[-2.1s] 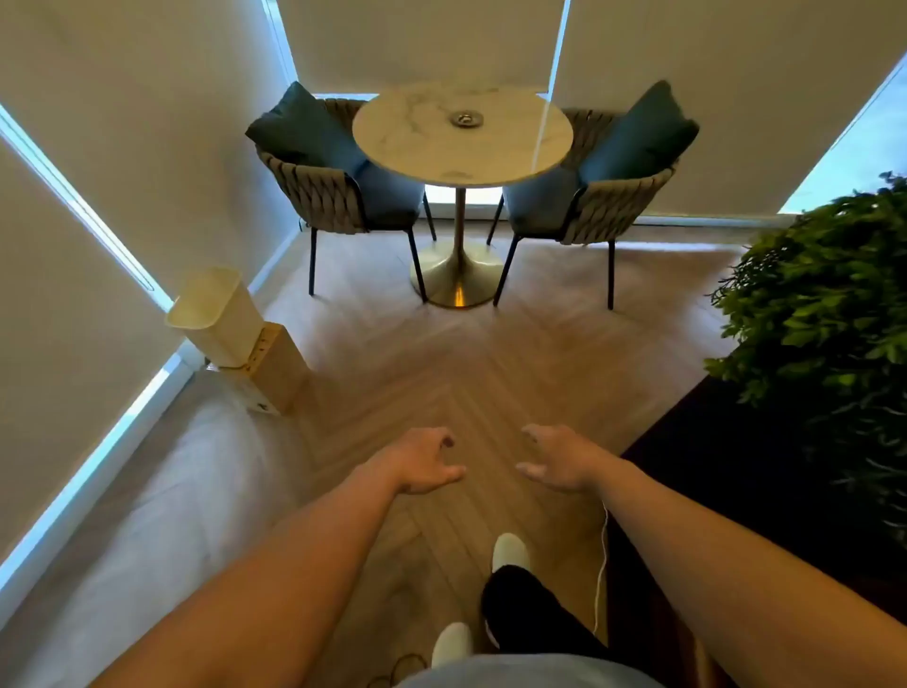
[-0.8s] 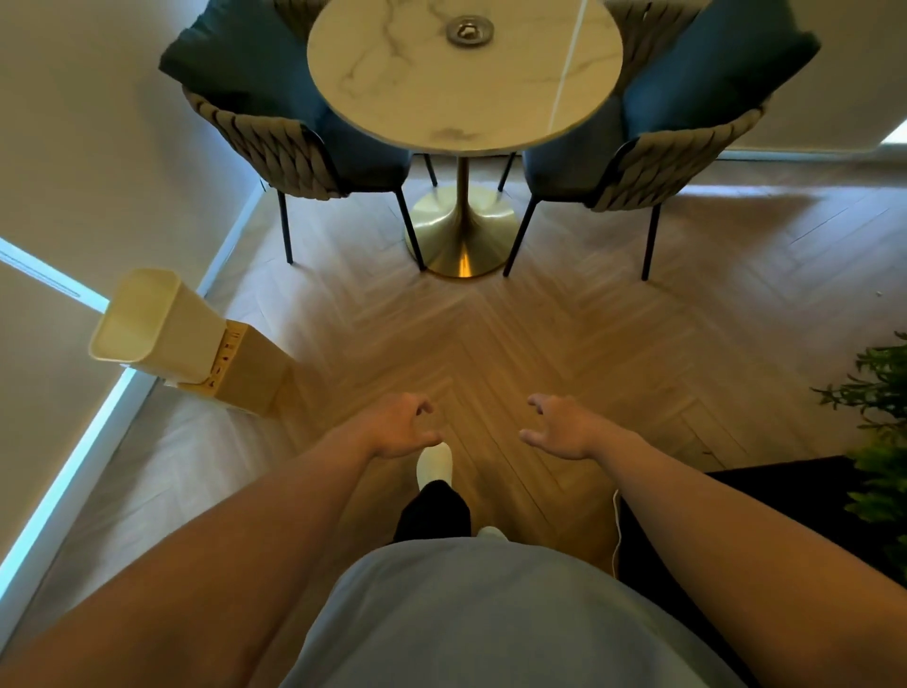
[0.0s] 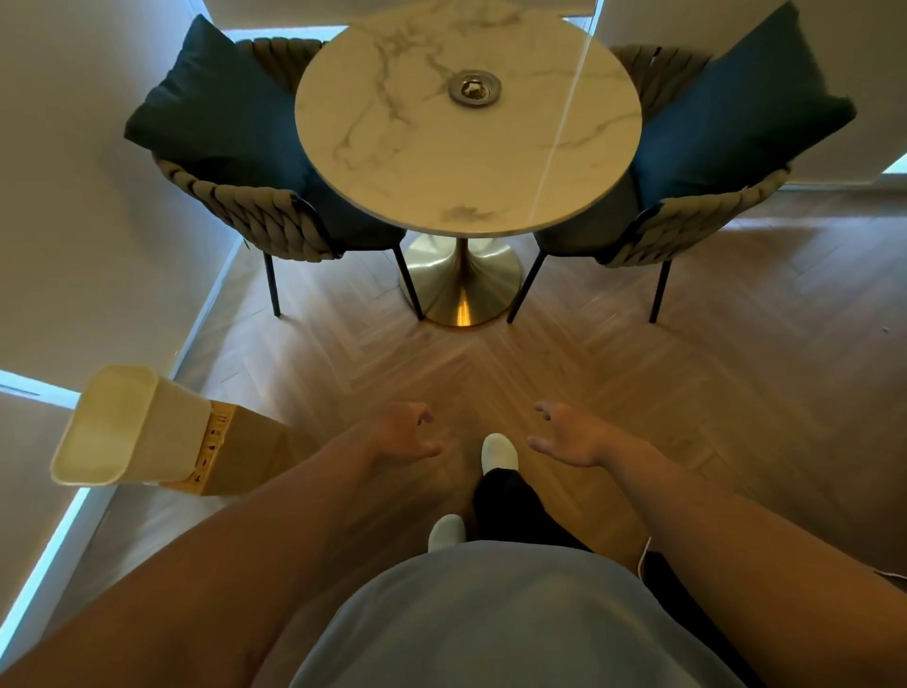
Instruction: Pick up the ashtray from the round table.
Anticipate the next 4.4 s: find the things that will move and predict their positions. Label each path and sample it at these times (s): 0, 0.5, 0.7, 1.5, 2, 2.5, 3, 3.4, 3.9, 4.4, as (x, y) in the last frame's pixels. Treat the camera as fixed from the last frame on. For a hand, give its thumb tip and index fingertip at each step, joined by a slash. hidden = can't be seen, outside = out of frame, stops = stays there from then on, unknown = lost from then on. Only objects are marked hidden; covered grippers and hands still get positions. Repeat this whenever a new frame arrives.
left hand: (441, 445)/(430, 415) (470, 347)/(456, 331) (481, 323)/(467, 308) (434, 209)/(426, 206) (448, 175)/(439, 175) (457, 135)/(446, 133) (455, 103)/(442, 88) (471, 105)/(456, 72) stops
right hand: (527, 441)/(537, 404) (545, 340)/(548, 312) (549, 315)/(551, 288) (507, 212)/(514, 203) (503, 174)/(509, 167) (506, 130)/(507, 124) (497, 97)/(506, 85) (486, 102)/(497, 63) (482, 106)/(490, 66) (478, 99)/(487, 66)

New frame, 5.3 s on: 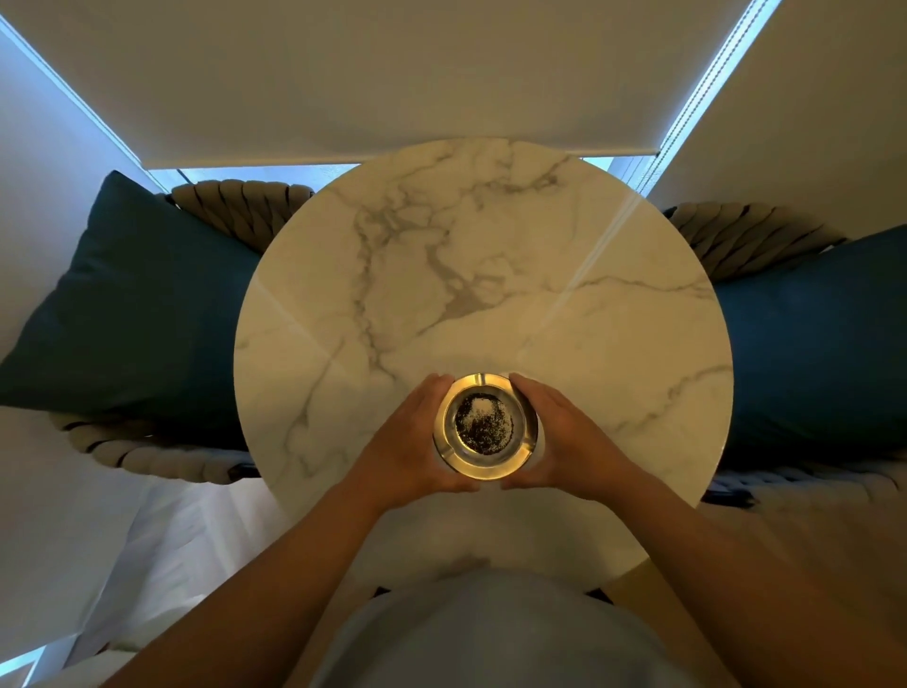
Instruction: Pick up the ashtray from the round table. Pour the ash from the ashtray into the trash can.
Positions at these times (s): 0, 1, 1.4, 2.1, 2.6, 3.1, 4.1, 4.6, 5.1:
round metal ashtray: (485, 426) (519, 594) (488, 665) outside outside outside outside outside outside
left hand: (491, 488)/(477, 387) (534, 675)/(498, 554) outside/(458, 615) outside outside outside outside outside outside
right hand: (496, 489)/(509, 376) (538, 667)/(539, 518) outside/(493, 587) outside outside outside outside outside outside

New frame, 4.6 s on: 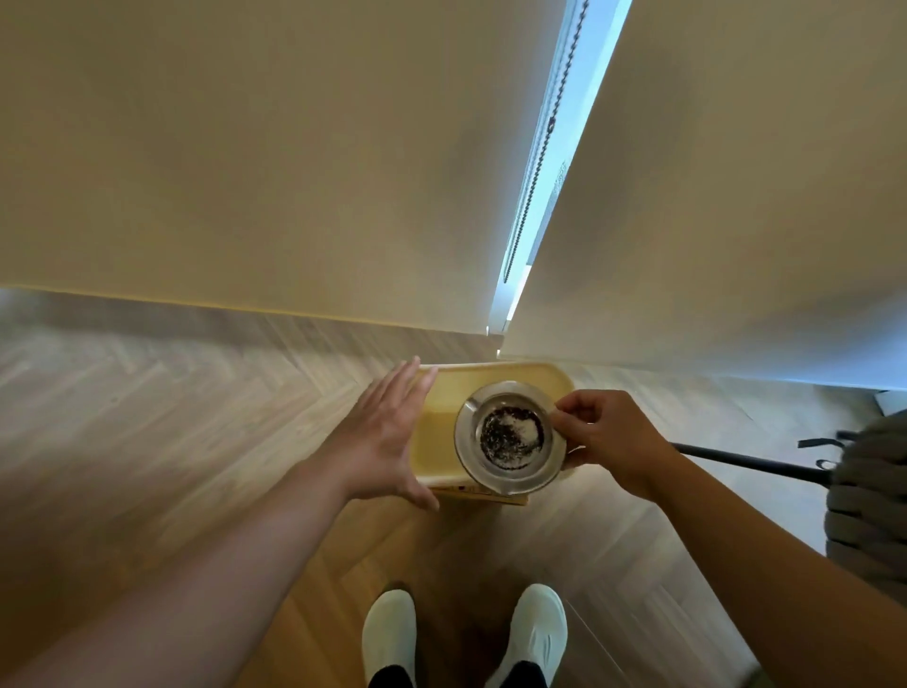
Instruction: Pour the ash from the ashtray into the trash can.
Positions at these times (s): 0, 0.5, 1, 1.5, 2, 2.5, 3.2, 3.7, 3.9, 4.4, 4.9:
round metal ashtray: (510, 437) (506, 404) (484, 414) (493, 397) (509, 394) (497, 400) (494, 408) (501, 430) (511, 446) (527, 530) outside
left hand: (445, 505)/(434, 361) (436, 494)/(423, 353) (437, 487)/(427, 351) (437, 488)/(425, 351) (434, 489)/(423, 353) (459, 463)/(444, 359) (478, 460)/(450, 368) (491, 492)/(454, 384) (502, 516)/(456, 394) (511, 670)/(449, 436) outside/(440, 573)
right hand: (549, 418)/(546, 420) (543, 411)/(542, 407) (519, 451)/(513, 438) (526, 430)/(527, 426) (538, 407)/(539, 404) (535, 406)/(534, 400) (520, 411)/(521, 371) (505, 499)/(528, 390) (517, 520)/(545, 401) (530, 654)/(585, 460) outside/(634, 645)

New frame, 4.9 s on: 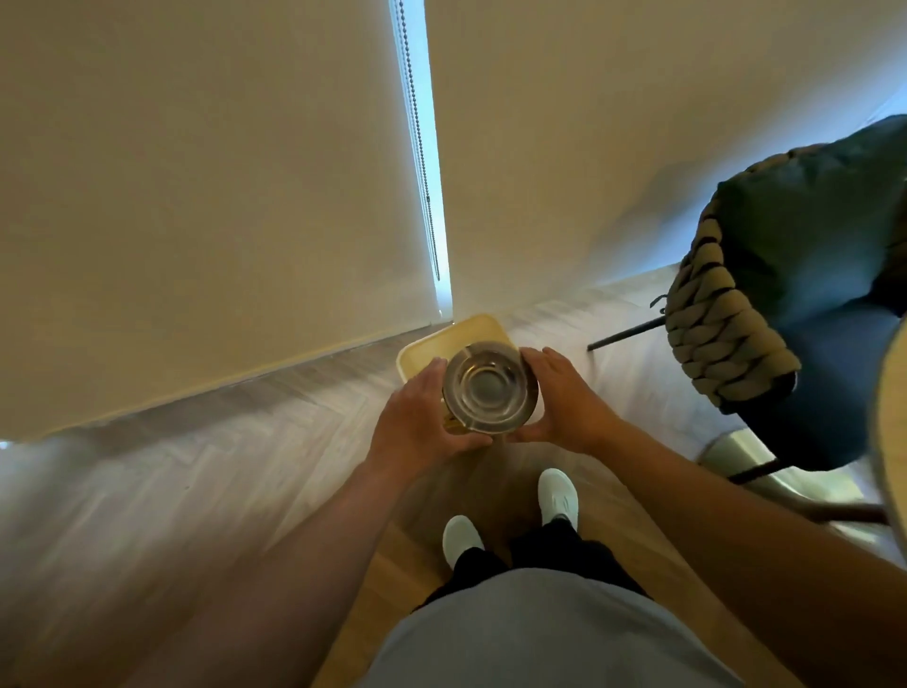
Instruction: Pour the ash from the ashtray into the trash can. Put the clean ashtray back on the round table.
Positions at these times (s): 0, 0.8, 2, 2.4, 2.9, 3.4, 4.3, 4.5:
round metal ashtray: (489, 387) (636, 491) outside outside outside outside outside outside
left hand: (496, 437)/(451, 360) (621, 540)/(609, 444) outside outside outside outside outside outside
right hand: (498, 432)/(510, 355) (615, 541)/(665, 466) outside outside outside outside outside outside

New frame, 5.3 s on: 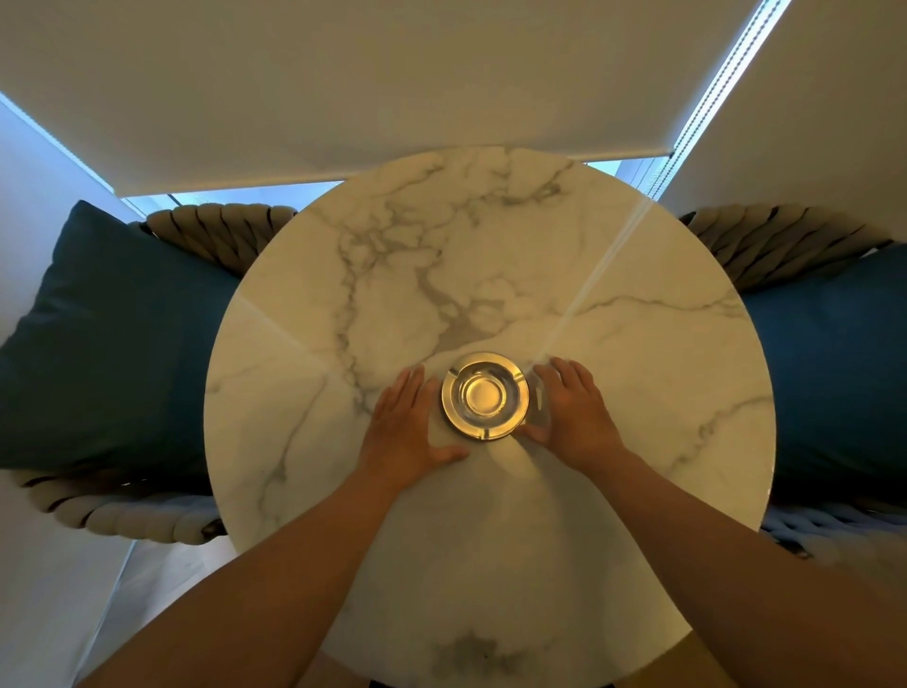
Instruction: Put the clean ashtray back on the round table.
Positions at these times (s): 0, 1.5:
left hand: (468, 448)/(431, 375) (449, 435)/(425, 382)
right hand: (512, 431)/(537, 369) (524, 434)/(539, 399)

